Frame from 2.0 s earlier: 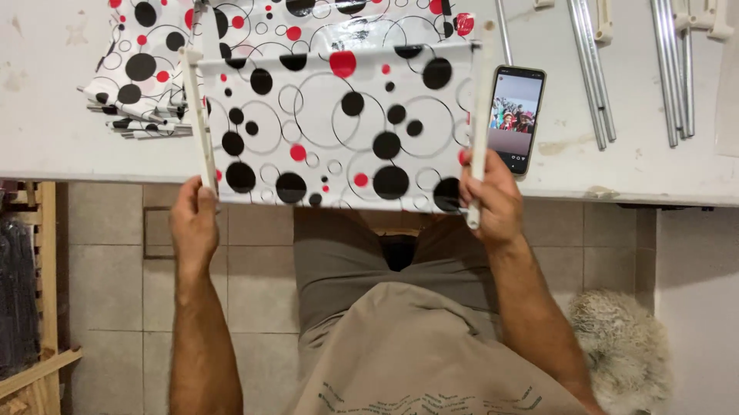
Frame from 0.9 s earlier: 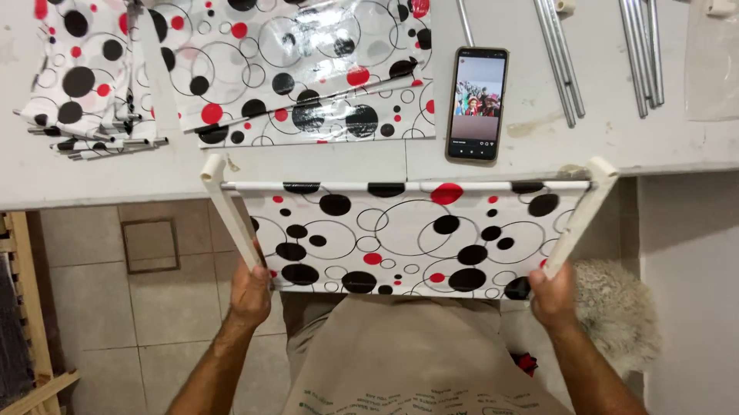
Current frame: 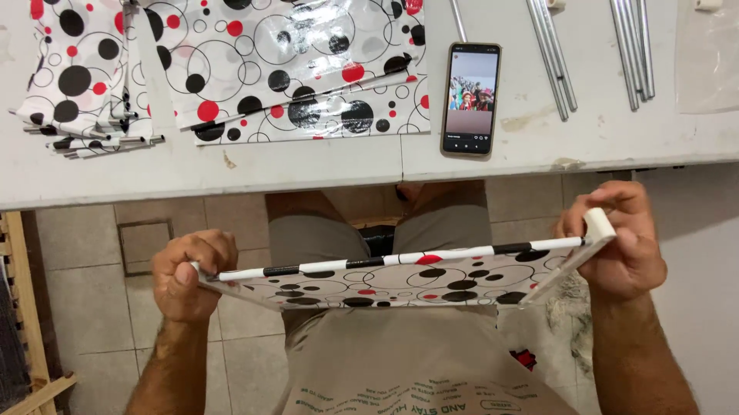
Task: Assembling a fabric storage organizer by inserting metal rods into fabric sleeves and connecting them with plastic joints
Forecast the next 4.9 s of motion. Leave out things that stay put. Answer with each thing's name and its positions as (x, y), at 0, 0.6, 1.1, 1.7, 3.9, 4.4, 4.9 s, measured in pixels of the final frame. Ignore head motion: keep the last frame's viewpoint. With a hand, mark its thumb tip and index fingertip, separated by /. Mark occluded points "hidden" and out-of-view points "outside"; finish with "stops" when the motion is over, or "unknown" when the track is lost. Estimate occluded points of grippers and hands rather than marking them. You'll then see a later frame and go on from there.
assembled polka-dot fabric shelf panel: (402, 280) (398, 280) (400, 269) (393, 233) hidden hidden hidden
left hand: (190, 267)/(215, 276) (208, 240)/(224, 262) (216, 256)/(220, 269) (270, 257)/(273, 268) outside unknown
right hand: (627, 232)/(588, 206) (611, 235)/(600, 256) (597, 232)/(593, 253) (499, 253)/(498, 249) (570, 138)/(573, 139) (565, 130)/(570, 131) (560, 118)/(570, 114)

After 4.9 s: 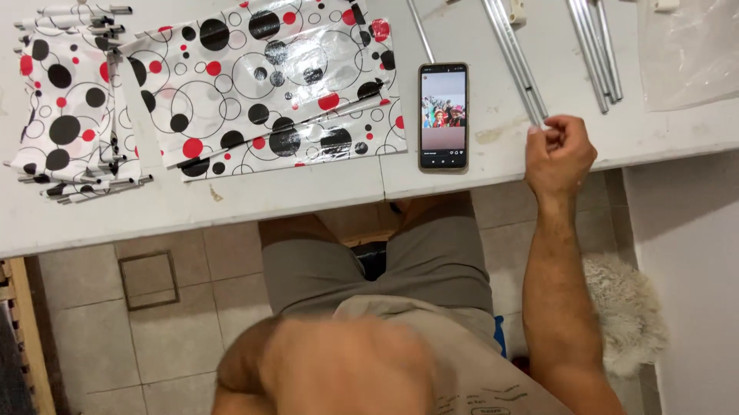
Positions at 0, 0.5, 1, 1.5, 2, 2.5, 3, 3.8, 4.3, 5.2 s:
polka-dot fabric sheet: (263, 83) (260, 84) (254, 96) (264, 120) (261, 119) (263, 120) (262, 120) (254, 117) (272, 146) (286, 164)
metal rod: (518, 58) (510, 37) (611, 71) (521, 170) (497, 233) (480, 227) (481, 230) (492, 195) (414, 197) (315, 212)
left hand: (422, 397)/(430, 377) (338, 111)/(337, 97) (319, 146)/(320, 141) (368, 195)/(363, 177) (364, 184)/(362, 179) (365, 183)/(361, 181) (365, 183)/(360, 179) (351, 196)/(346, 188) (375, 204)/(380, 194) (364, 225)/(363, 211)
right hand: (538, 126)/(548, 122) (523, 85)/(536, 68) (580, 129)/(570, 123) (552, 212)/(542, 204) (509, 241)/(506, 233) (495, 233)/(491, 229) (498, 239)/(489, 233) (482, 200)/(483, 192) (414, 203)/(414, 192) (412, 219)/(419, 209)

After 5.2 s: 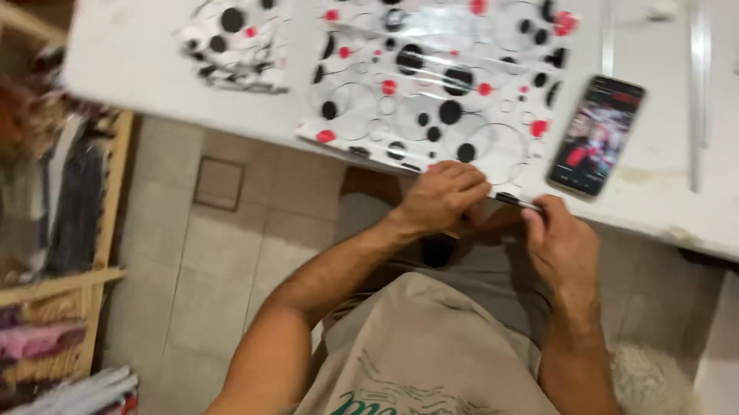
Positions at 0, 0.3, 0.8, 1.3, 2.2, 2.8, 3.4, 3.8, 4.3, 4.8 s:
polka-dot fabric sheet: (427, 113) (423, 106) (414, 98) (405, 100) (403, 100) (402, 101) (395, 107) (395, 106) (396, 104) (414, 108)
metal rod: (423, 171) (411, 169) (403, 164) (421, 170) (440, 165) stops
metal rod: (696, 98) (696, 98) (696, 98) (696, 98) (738, 107) outside (665, 206) (650, 199) (676, 180) (689, 96)
left hand: (478, 200)/(483, 186) (481, 194)/(484, 187) (476, 185)/(480, 178) (472, 190)/(474, 185) (479, 165)/(478, 153) (511, 109)/(516, 90) (531, 77)/(538, 66) (528, 76)/(538, 66) (524, 74)/(536, 70) (563, 62)/(578, 59)
right hand: (521, 211)/(531, 204) (513, 206)/(520, 197) (511, 192)/(516, 186) (551, 207)/(563, 194) (726, 144)/outside (724, 246)/(721, 230) (684, 242)/(686, 228) (657, 218)/(659, 208) (683, 194)/(687, 181) (657, 94)/(652, 79)

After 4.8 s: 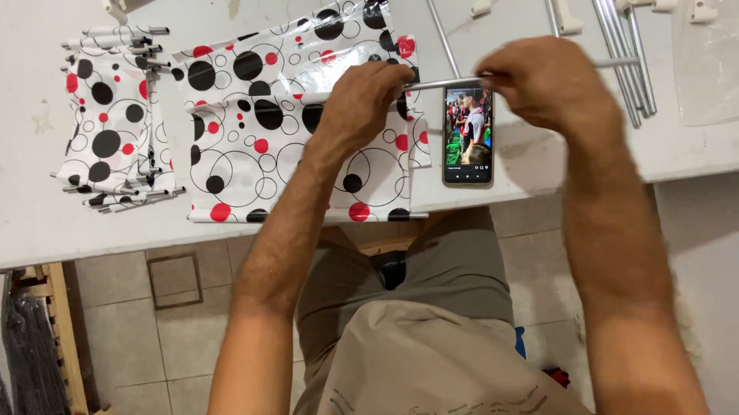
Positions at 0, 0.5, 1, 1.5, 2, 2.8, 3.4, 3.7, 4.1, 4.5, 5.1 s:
polka-dot fabric sheet: (300, 159) (295, 158) (336, 141) (323, 144) (298, 148) (298, 148) (298, 148) (298, 148) (298, 148) (298, 150) (259, 187)
metal rod: (307, 218) (307, 218) (307, 218) (307, 218) (307, 218) (307, 218) (307, 218) (307, 218) (307, 218) (307, 218) (275, 249)
metal rod: (508, 77) (442, 76) (326, 87) (319, 89) (296, 90) (296, 90) (296, 90) (296, 90) (296, 90) (299, 95) (245, 148)
white plastic connector bar: (567, 15) (567, 15) (567, 15) (567, 15) (567, 15) (580, 11) (573, 35) (601, 61) (580, 172) (558, 221) (399, 195)
left hand: (395, 83)/(407, 76) (346, 92)/(349, 95) (376, 85)/(378, 98) (373, 94)/(373, 97) (344, 142)/(343, 122) (359, 192)/(355, 184) (359, 193)/(356, 185) (359, 193)/(356, 185) (359, 169)/(346, 173) (366, 83)/(361, 80) (311, 125)/(305, 128)
right hand: (484, 83)/(477, 71) (530, 74)/(543, 65) (460, 84)/(467, 80) (444, 93)/(446, 71) (568, 112)/(576, 99) (563, 25)/(579, 24) (571, 59)/(589, 33) (598, 97)/(595, 95) (587, 202)/(560, 210) (557, 227)/(535, 191) (402, 181)/(405, 135)

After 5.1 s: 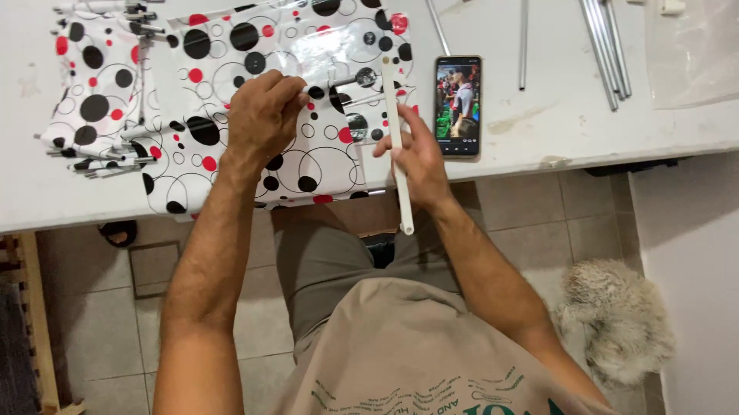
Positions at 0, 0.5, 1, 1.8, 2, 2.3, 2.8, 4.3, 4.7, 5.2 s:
polka-dot fabric sheet: (254, 156) (247, 159) (248, 151) (244, 147) (241, 109) (260, 103) (256, 117) (255, 138) (253, 138) (245, 141)
metal rod: (271, 204) (271, 209) (272, 208) (272, 203) (272, 167) (270, 158) (267, 173) (248, 187) (256, 189) (256, 192)
metal rod: (242, 112) (234, 110) (232, 100) (227, 92) (228, 40) (261, 55) (258, 64) (249, 103) (242, 97) (227, 96)
white plastic connector bar: (396, 144) (382, 153) (392, 145) (387, 140) (388, 81) (386, 87) (382, 100) (383, 112) (379, 108) (375, 109)
left hand: (310, 90)/(303, 94) (313, 90)/(304, 99) (322, 81)/(314, 95) (325, 67)/(323, 85) (313, 33)/(311, 46) (344, 83)/(347, 81) (371, 170)/(365, 166) (381, 170)/(379, 170) stops
right hand: (397, 148)/(400, 105) (383, 127)/(382, 86) (388, 124)/(390, 77) (379, 125)/(395, 78) (375, 154)/(404, 99) (379, 167)/(394, 126) (385, 173)/(394, 134) (393, 147)/(389, 122) stops

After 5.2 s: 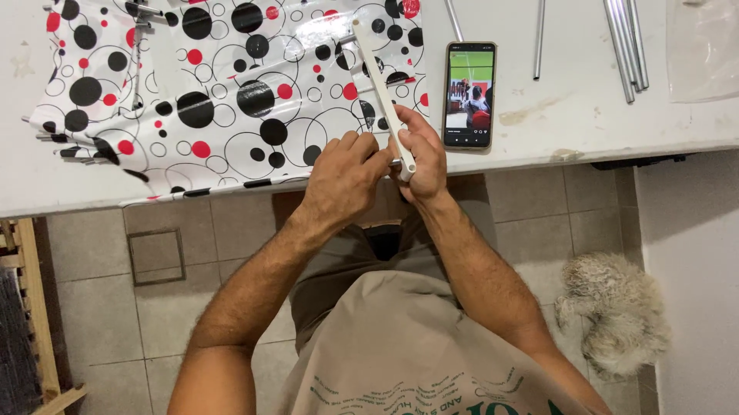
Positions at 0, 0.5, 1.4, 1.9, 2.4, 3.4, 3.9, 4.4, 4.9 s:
polka-dot fabric sheet: (245, 129) (231, 131) (276, 111) (200, 93) (260, 58) (288, 87) (281, 89) (281, 89) (281, 104)
metal rod: (256, 183) (243, 192) (278, 172) (133, 148) (121, 75) (288, 13) (279, 26) (279, 26) (279, 39)
metal rod: (225, 81) (208, 80) (280, 48) (292, 49) (405, 46) (305, 160) (288, 163) stops
white plastic connector bar: (382, 97) (382, 97) (407, 97) (349, 170) (314, 133) (170, 158) (155, 107) stops
white plastic connector bar: hidden hidden hidden hidden hidden hidden hidden outside (553, 90)
left hand: (390, 162)/(384, 161) (393, 164)/(384, 160) (377, 197)/(376, 194) (262, 190)/(238, 166) (240, 121)/(235, 121) (176, 34)/(185, 36) (335, 128)/(334, 112) (350, 101)/(352, 83) (361, 34)/(365, 34)
right hand: (403, 133)/(391, 107) (404, 135)/(390, 108) (402, 161)/(411, 125) (395, 164)/(405, 132) (371, 97)/(372, 98) (336, 197)/(332, 162) unknown

